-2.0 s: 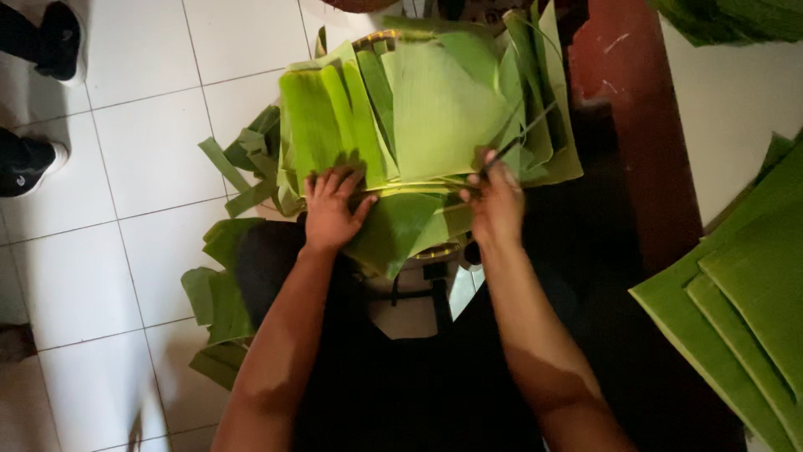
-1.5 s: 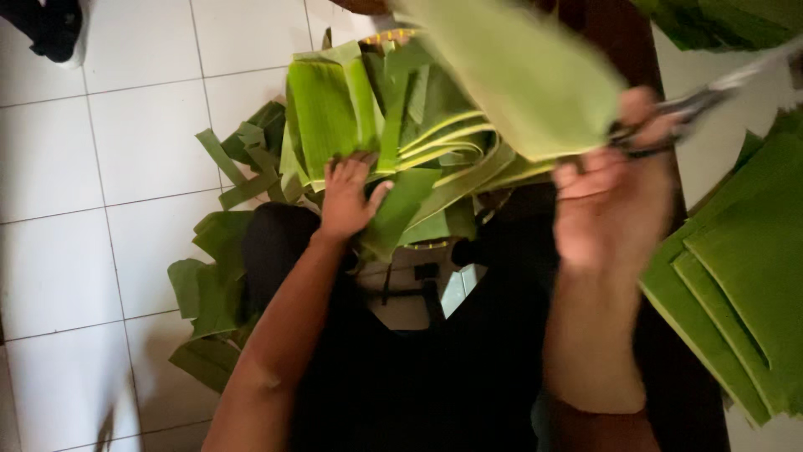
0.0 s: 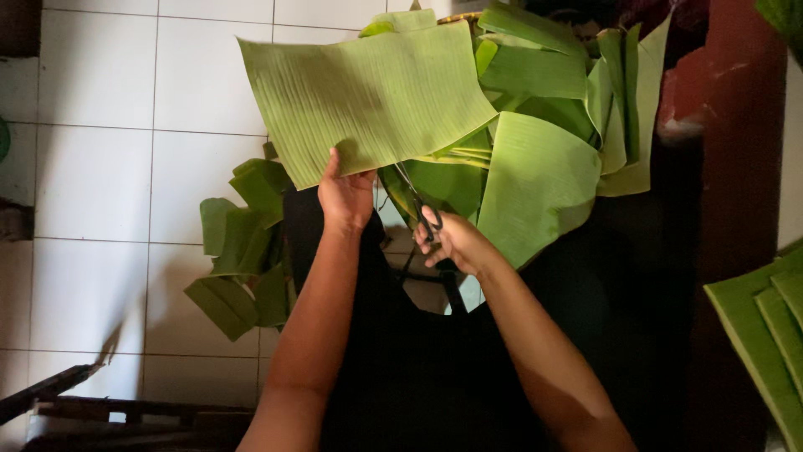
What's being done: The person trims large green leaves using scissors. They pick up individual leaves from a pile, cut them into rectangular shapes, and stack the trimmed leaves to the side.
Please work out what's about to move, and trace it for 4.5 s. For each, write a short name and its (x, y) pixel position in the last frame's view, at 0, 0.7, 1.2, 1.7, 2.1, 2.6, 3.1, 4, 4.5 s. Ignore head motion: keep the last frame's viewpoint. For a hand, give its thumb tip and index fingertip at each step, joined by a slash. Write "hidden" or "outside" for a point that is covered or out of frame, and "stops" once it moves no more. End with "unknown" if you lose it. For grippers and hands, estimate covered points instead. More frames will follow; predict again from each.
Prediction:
black-handled scissors: (418, 205) (429, 212) (473, 103) (675, 55) (479, 121) (401, 145) (475, 201) (422, 150) (468, 192)
pale ribbed banana leaf sheet: (364, 103) (361, 103) (324, 130) (345, 121) (335, 127) (368, 124) stops
pale square banana leaf piece: hidden hidden (430, 73) (607, 22) (480, 57) (420, 118) (397, 172) hidden hidden
left hand: (330, 151)/(347, 141) (326, 159)/(340, 143) (327, 161)/(334, 142) (331, 158)/(342, 140) (372, 160)/(399, 144) (368, 165)/(400, 166) (344, 158)/(376, 142) (348, 159)/(366, 145) (342, 160)/(358, 143)
right hand: (428, 207)/(426, 234) (435, 225)/(431, 237) (463, 104)/(463, 115) (674, 65)/(648, 52) (460, 148)/(451, 145) (399, 167)/(386, 165) (471, 228)/(456, 229) (431, 182)/(436, 177) (459, 225)/(461, 229)

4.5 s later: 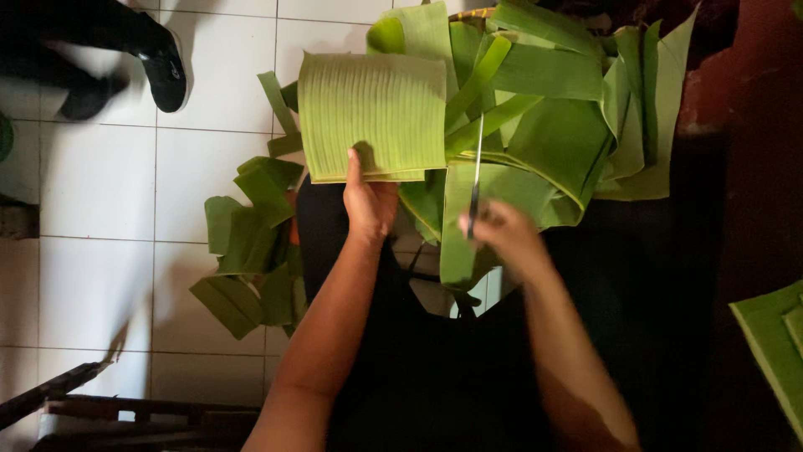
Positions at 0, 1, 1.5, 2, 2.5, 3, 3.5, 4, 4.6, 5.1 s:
black-handled scissors: (476, 188) (445, 225) (504, 75) (568, 46) (513, 120) (506, 120) (601, 123) (629, 141) (536, 146) (548, 135)
pale ribbed banana leaf sheet: (373, 116) (367, 120) (300, 135) (208, 116) outside outside stops
pale blemished banana leaf piece: (502, 201) (502, 201) (504, 208) (551, 110) (520, 170) (519, 171) (596, 177) (576, 119) (553, 97) (543, 107)
left hand: (348, 153)/(365, 136) (345, 160)/(365, 141) (276, 169)/(291, 145) (190, 168)/(224, 126) outside (772, 412)/outside (543, 162)/(558, 117) (423, 77)/(417, 76) (441, 118)/(463, 101) (416, 138)/(422, 130)
right hand: (466, 221)/(467, 225) (442, 244)/(432, 241) (491, 113)/(485, 112) (549, 66)/(543, 65) (505, 153)/(503, 148) (504, 144)/(500, 130) (581, 152)/(565, 151) (589, 171)/(579, 166) (532, 179)/(516, 175) (534, 153)/(530, 155)

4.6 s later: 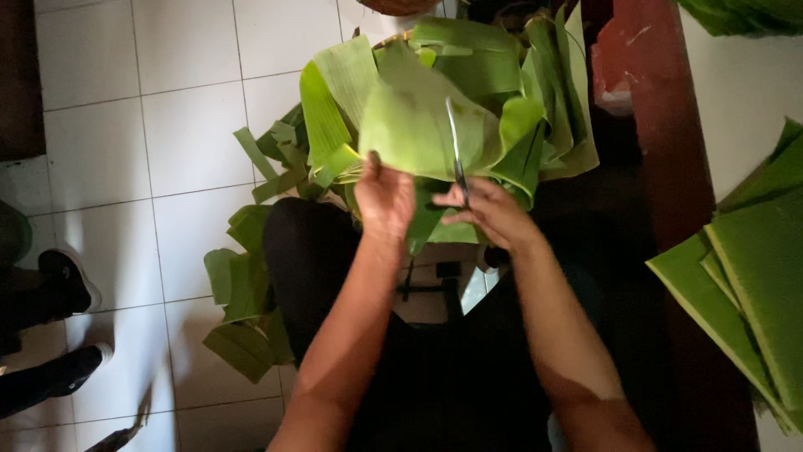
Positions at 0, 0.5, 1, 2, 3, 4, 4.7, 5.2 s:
black-handled scissors: (458, 161) (477, 145) (493, 172) (426, 230) (470, 210) (498, 188) (530, 161) (345, 185)
pale blemished banana leaf piece: (424, 126) (431, 130) (435, 133) (445, 142) (444, 140) (448, 143) (494, 135) (326, 164)
narrow pale leaf strip: (336, 164) (336, 164) (314, 189) (341, 192) (345, 199) (342, 200) (246, 203) (240, 234)
left hand: (369, 155)/(386, 135) (349, 179)/(361, 168) (356, 186)/(372, 179) (366, 190)/(380, 177) (365, 193)/(373, 181) (363, 194)/(371, 181) (275, 190)/(290, 180) (304, 226)/(341, 227)
right hand: (462, 192)/(450, 190) (469, 164)/(467, 166) (490, 196)/(481, 196) (444, 247)/(445, 262) (486, 225)/(473, 250) (493, 210)/(482, 211) (510, 190)/(504, 181) (357, 223)/(356, 210)

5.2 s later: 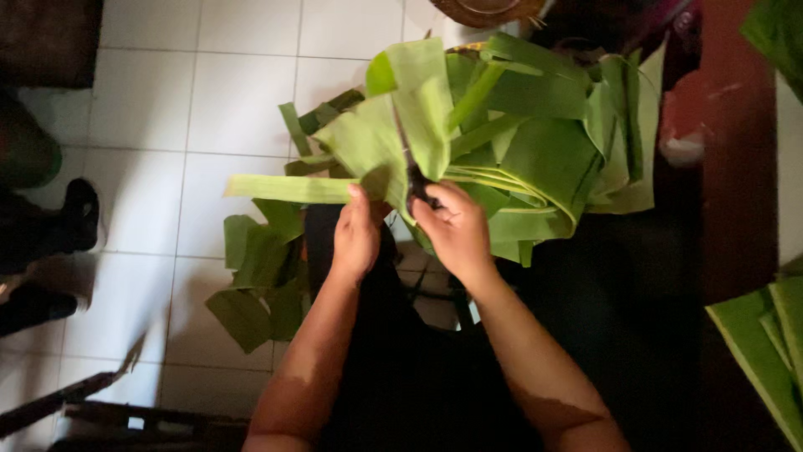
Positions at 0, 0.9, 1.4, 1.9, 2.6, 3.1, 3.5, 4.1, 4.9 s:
black-handled scissors: (410, 163) (486, 138) (603, 168) (584, 216) (503, 199) (504, 181) (515, 181) (536, 179) (501, 185)
pale blemished banana leaf piece: (395, 138) (304, 140) (264, 263) hidden hidden hidden hidden hidden hidden
narrow pale leaf strip: (291, 188) (233, 172) hidden hidden hidden hidden hidden hidden hidden
bright green banana leaf piece: hidden (434, 105) (537, 90) (509, 112) (737, 96) outside stops
banana leaf torn into strips: (467, 107) (467, 107) (467, 107) (467, 107) (467, 107) (467, 107) (467, 107) (434, 94) (432, 83)
left hand: (353, 195)/(388, 205) (291, 173)/(310, 168) (259, 287)/(253, 294) (405, 220)/(408, 196) (780, 136)/(766, 114) outside (699, 262)/(703, 232) (401, 141)/(384, 100) (423, 139)/(394, 96)
right hand: (414, 204)/(415, 190) (475, 146)/(473, 135) (605, 182)/(595, 177) (596, 214)/(588, 212) (505, 200)/(495, 191) (494, 197)/(482, 195) (520, 194)/(508, 186) (515, 192)/(502, 184) (491, 203)/(480, 206)

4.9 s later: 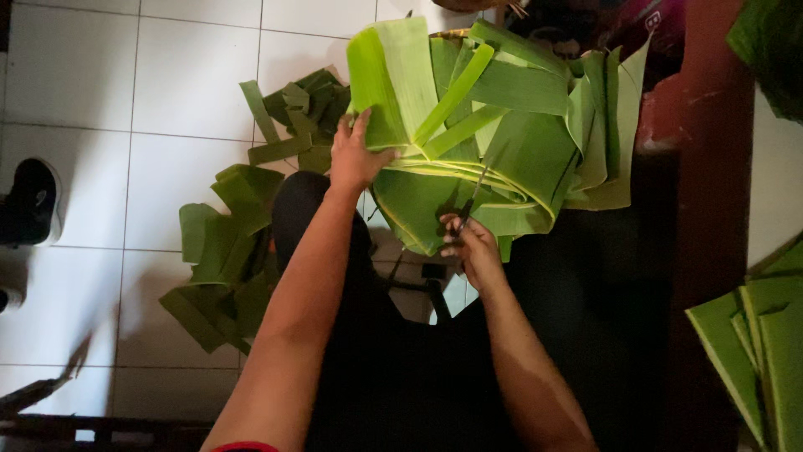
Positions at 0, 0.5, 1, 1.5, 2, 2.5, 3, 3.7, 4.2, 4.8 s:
black-handled scissors: (470, 203) (466, 206) (465, 205) (445, 216) (453, 209) (549, 182) (561, 179) (550, 182) (401, 209) (376, 177)
banana leaf torn into strips: (401, 103) (372, 93) (303, 79) (206, 126) (238, 265) hidden hidden hidden hidden hidden
split banana leaf piece: (408, 69) (408, 69) (408, 69) (408, 69) (408, 69) (422, 70) (410, 66) (297, 62) (294, 62) (296, 74)
left hand: (394, 152)/(366, 107) (340, 116)/(334, 99) (289, 115)/(302, 101) (179, 145)/(197, 127) (224, 279)/(227, 282) (417, 142)/(414, 109) (404, 127)/(399, 125) (273, 131)/(283, 109) (282, 141)/(293, 122) (284, 147)/(295, 129)
right hand: (460, 221)/(449, 223) (455, 223)/(446, 226) (454, 223)/(443, 224) (442, 232)/(431, 237) (449, 226)/(439, 232) (528, 193)/(523, 187) (538, 188)/(532, 178) (546, 188)/(541, 186) (423, 228)/(407, 256) (385, 183)/(380, 206)

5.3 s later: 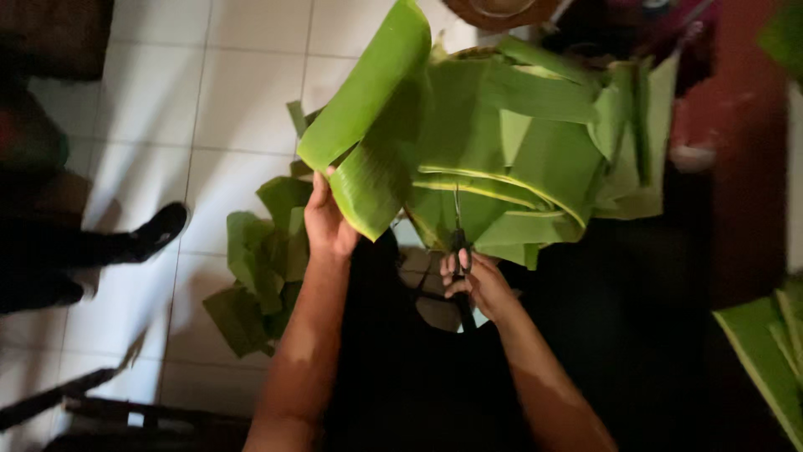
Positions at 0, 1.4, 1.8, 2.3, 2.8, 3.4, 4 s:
black-handled scissors: (458, 234) hidden (501, 212) (508, 199) (551, 191) (595, 156) (495, 199)
split banana leaf piece: (374, 126) (800, 57) outside stops
long green yellow-edged banana leaf: (470, 123) (470, 123) (470, 123) (441, 121) (440, 118) (467, 105) (509, 90)
left hand: (315, 173)/(334, 157) outside (364, 146)/(354, 140) (401, 171)/(381, 143) (394, 157)/(379, 139) (407, 163)/(394, 135) (449, 90)/(461, 47)
right hand: (462, 249)/(449, 267) (428, 237)/(417, 231) (490, 219)/(475, 211) (496, 208)/(480, 207) (533, 191)/(522, 186) (555, 165)/(544, 157) (485, 219)/(485, 212)

